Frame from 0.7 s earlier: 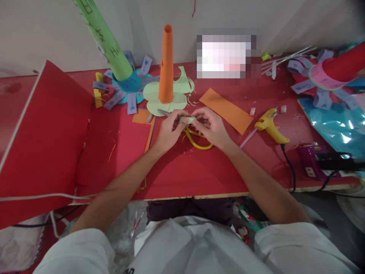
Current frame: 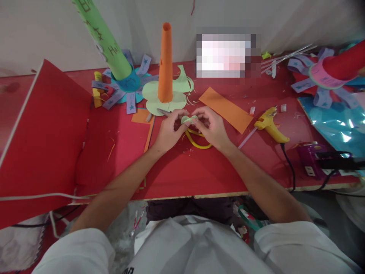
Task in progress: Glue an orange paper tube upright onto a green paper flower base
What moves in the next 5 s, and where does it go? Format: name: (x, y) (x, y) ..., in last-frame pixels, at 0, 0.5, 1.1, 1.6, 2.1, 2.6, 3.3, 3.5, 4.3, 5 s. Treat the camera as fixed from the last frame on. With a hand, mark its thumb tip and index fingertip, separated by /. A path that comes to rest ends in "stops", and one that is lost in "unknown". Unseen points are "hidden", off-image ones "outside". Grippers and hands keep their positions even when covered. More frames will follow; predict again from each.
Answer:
small green paper heart cutout: (189, 120) (189, 120) (189, 121) (190, 120) (190, 121) (189, 121) (190, 120) (189, 120) (186, 114) (132, 90)
left hand: (192, 122)/(188, 117) (191, 121)/(187, 117) (191, 120)/(187, 117) (187, 116)/(185, 117) (188, 116)/(184, 115) (190, 119)/(186, 113) (191, 122)/(188, 113) (192, 123)/(189, 113) (184, 116)/(181, 112) (124, 87)/(126, 96)
right hand: (191, 120)/(193, 118) (190, 121)/(192, 118) (189, 120)/(192, 118) (189, 121)/(191, 117) (192, 118)/(193, 115) (191, 118)/(193, 121) (192, 118)/(196, 122) (192, 118)/(196, 122) (192, 118)/(195, 124) (193, 133)/(189, 119)

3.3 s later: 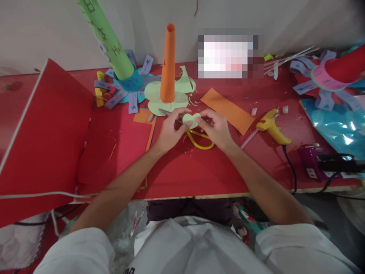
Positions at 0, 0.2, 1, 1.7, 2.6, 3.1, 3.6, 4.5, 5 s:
small green paper heart cutout: (192, 120) (191, 121) (188, 115) (135, 90) (131, 90) (132, 90) (179, 110) (190, 124) (190, 125)
scissors with yellow and red handles: (190, 129) (190, 129) (190, 129) (190, 129) (193, 122) (209, 106) (205, 109) stops
left hand: (193, 122)/(190, 113) (194, 123)/(191, 113) (186, 116)/(183, 113) (126, 87)/(128, 95) (122, 87)/(126, 96) (128, 91)/(128, 96) (176, 110)/(172, 112) (192, 124)/(183, 128) (190, 120)/(183, 126)
right hand: (194, 118)/(198, 122) (195, 119)/(198, 123) (194, 119)/(197, 124) (195, 133)/(191, 120) (203, 133)/(198, 119) (210, 118)/(216, 110) (200, 118)/(203, 117) (195, 125)/(197, 127) (194, 126)/(197, 128)

